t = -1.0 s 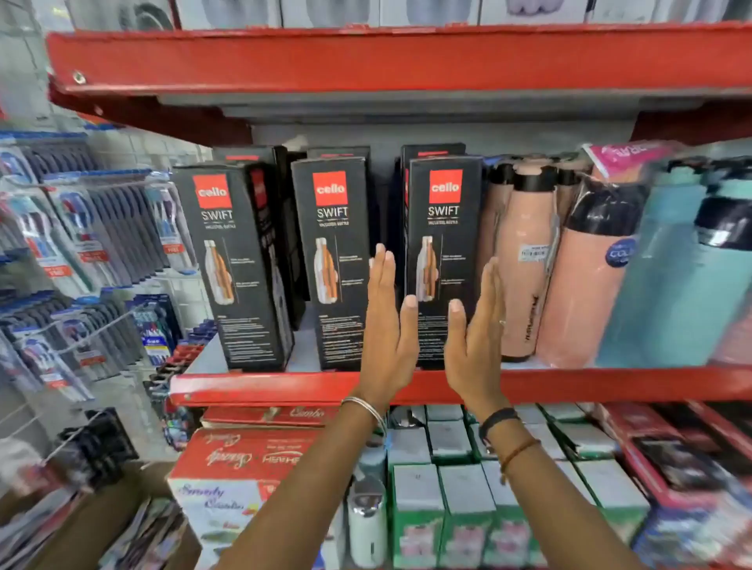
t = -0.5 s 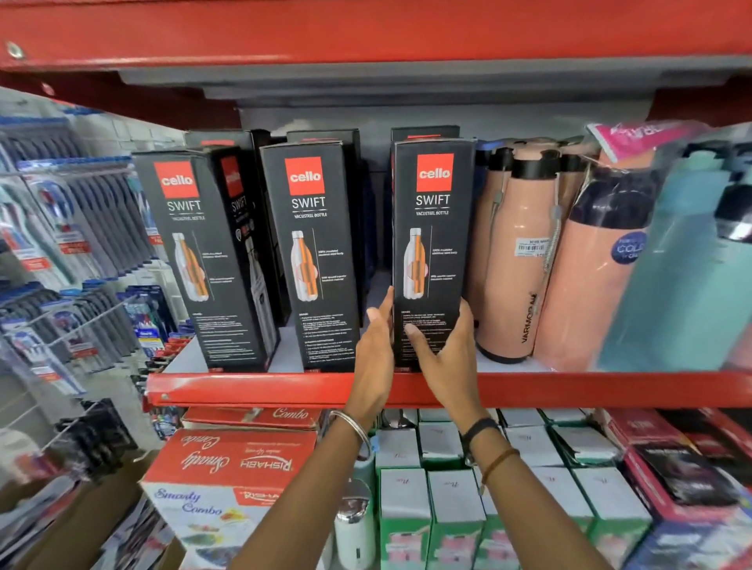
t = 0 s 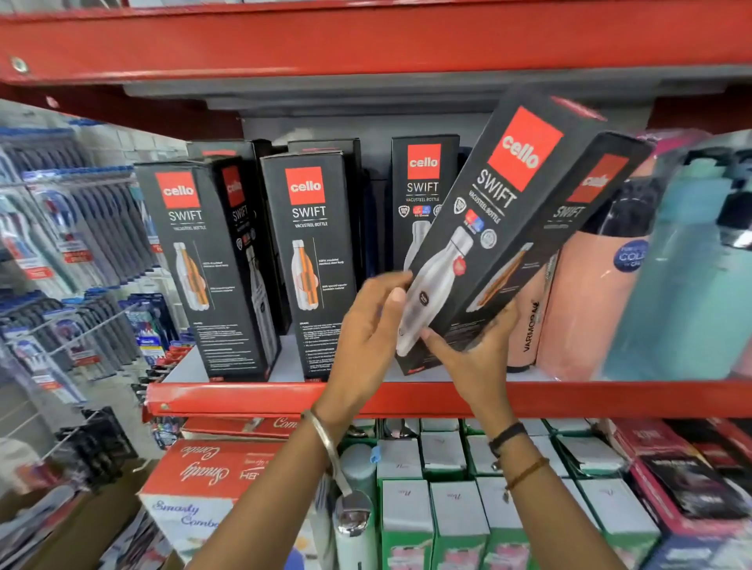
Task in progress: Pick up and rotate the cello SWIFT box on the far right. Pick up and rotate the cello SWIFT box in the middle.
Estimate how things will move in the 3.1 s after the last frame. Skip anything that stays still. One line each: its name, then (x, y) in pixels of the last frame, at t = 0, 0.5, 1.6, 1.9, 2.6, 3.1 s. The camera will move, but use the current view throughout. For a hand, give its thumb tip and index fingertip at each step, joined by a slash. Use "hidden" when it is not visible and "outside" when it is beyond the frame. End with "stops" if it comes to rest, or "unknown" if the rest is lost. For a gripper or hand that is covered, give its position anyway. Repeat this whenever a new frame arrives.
black cello SWIFT bottle box: (503, 233) (455, 252) (441, 265) stops
black cello SWIFT bottle box: (315, 264) (315, 264) (329, 264) (317, 259) (296, 252) (318, 267)
left hand: (404, 288)/(416, 270) (412, 306)/(401, 267) (287, 318)/(288, 294) (262, 311)/(290, 293) (269, 287)/(274, 255) (291, 303)/(287, 268)
right hand: (420, 328)/(485, 282) (431, 331)/(454, 278) (311, 338)/(375, 297) (285, 328)/(362, 298) (306, 322)/(352, 263) (326, 317)/(352, 277)

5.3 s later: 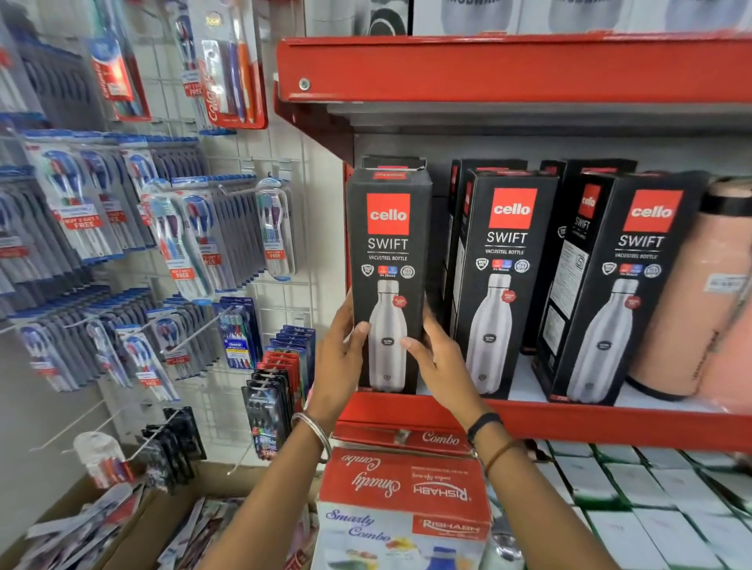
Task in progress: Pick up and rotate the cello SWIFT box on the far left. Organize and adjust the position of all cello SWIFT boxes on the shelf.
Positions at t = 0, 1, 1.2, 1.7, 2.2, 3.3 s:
black cello SWIFT bottle box: (499, 286) (499, 286) (499, 286) (499, 286) (518, 288) (526, 290)
left hand: (362, 322)/(348, 298) (348, 347)/(358, 319) (367, 349)/(360, 320) (465, 320)/(459, 296) (494, 346)/(478, 306) (618, 344)/(587, 309)
right hand: (400, 335)/(417, 296) (433, 354)/(413, 345) (458, 355)/(442, 334) (565, 334)/(524, 323) (576, 355)/(536, 335) (702, 356)/(651, 339)

